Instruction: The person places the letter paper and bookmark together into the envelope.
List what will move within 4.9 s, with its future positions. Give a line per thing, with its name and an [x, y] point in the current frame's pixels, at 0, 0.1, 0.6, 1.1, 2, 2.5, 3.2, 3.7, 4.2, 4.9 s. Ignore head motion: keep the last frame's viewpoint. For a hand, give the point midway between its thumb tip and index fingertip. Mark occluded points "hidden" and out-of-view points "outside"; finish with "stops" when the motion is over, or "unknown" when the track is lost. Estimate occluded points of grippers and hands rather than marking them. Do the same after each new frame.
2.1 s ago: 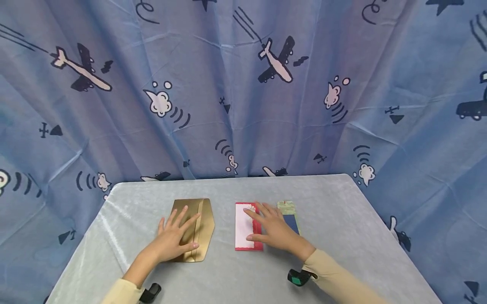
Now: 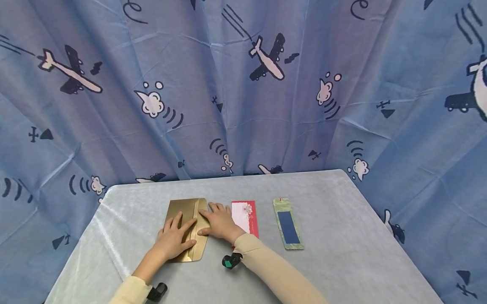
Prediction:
right hand: [207, 221] [207, 221] [207, 221] [207, 221] [208, 218] [237, 206] [255, 219] [255, 219] [257, 217] [259, 215]

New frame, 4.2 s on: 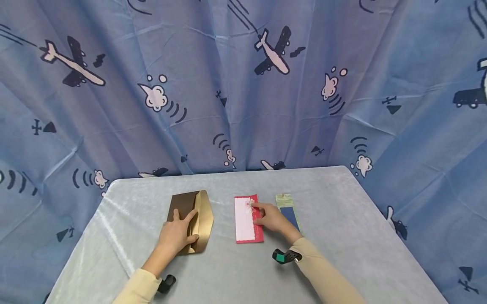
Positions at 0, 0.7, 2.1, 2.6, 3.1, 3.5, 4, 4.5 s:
red and white letter paper: [248, 220] [249, 219] [226, 215] [217, 215] [213, 214] [212, 214] [209, 214] [207, 215]
right hand: [261, 213] [262, 211] [241, 206] [231, 206] [229, 206] [227, 205] [225, 205] [223, 207]

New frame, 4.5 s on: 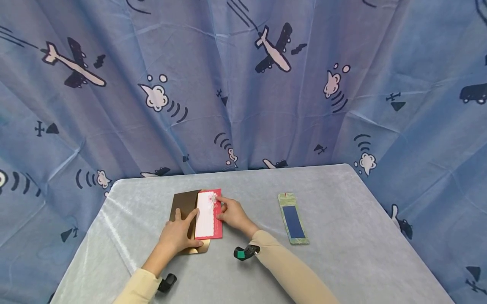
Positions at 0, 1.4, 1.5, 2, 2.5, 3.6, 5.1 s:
right hand: [225, 207] [222, 207] [222, 207] [221, 207] [220, 207] [219, 207] [212, 207]

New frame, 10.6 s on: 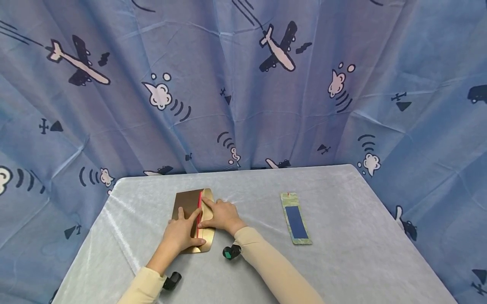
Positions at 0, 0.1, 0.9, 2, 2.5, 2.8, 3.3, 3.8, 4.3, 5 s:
right hand: [209, 210] [209, 210] [209, 211] [233, 214] [269, 201] [292, 198] [296, 204] stops

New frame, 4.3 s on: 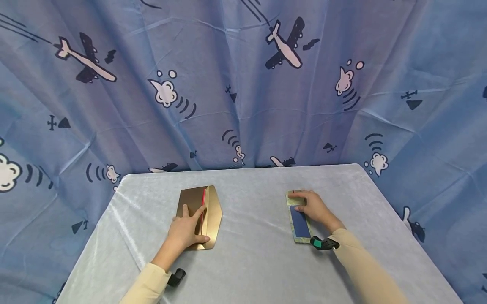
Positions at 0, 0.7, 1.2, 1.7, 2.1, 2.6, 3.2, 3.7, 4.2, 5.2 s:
green and blue bookmark: [299, 217] [299, 217] [299, 215] [299, 215] [299, 215] [297, 214] [295, 214] [290, 212] [262, 212] [222, 211]
right hand: [299, 201] [299, 201] [300, 200] [300, 199] [300, 201] [299, 200] [299, 202] [295, 197] [269, 195] [231, 194]

